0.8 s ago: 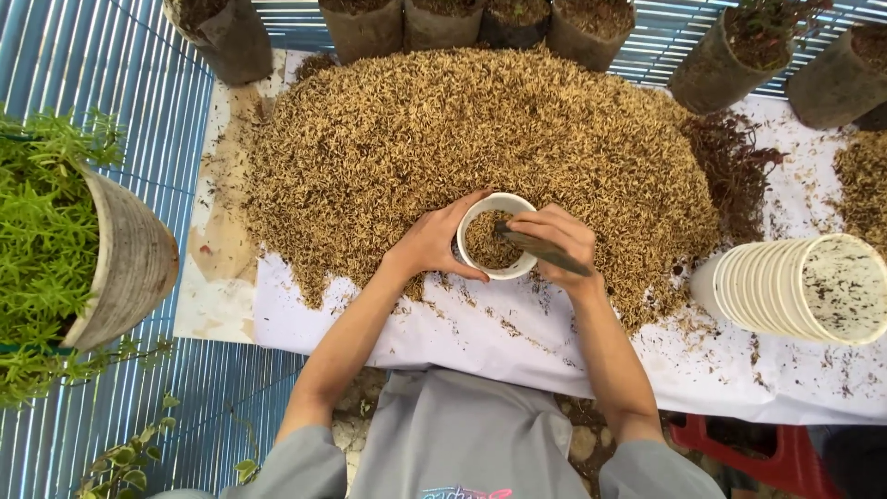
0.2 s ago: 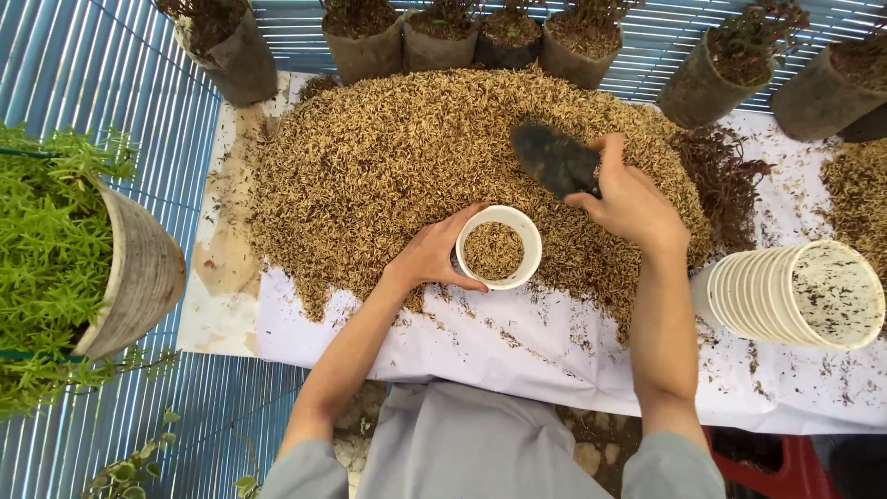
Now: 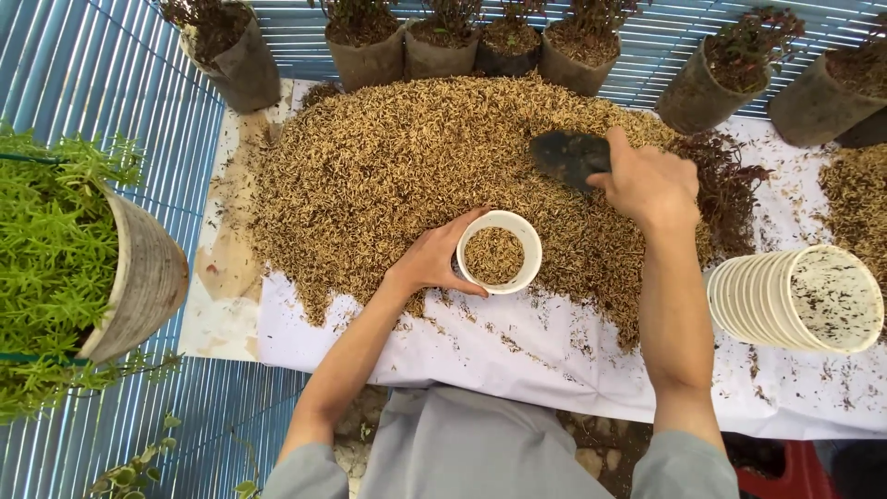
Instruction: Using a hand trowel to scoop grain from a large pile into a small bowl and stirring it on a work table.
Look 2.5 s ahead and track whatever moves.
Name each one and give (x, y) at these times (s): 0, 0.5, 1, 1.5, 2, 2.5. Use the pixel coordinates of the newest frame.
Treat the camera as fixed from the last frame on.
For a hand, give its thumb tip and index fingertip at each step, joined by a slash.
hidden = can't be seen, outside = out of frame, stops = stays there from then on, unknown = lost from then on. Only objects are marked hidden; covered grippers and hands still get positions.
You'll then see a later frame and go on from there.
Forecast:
black hand trowel: (579, 158) (542, 171) (547, 187) (540, 190) (530, 244) (533, 245)
right hand: (593, 179)/(612, 153) (547, 186)/(552, 162) (566, 199)/(554, 167) (564, 215)/(557, 205) (498, 246)/(494, 245) (505, 244)/(500, 242)

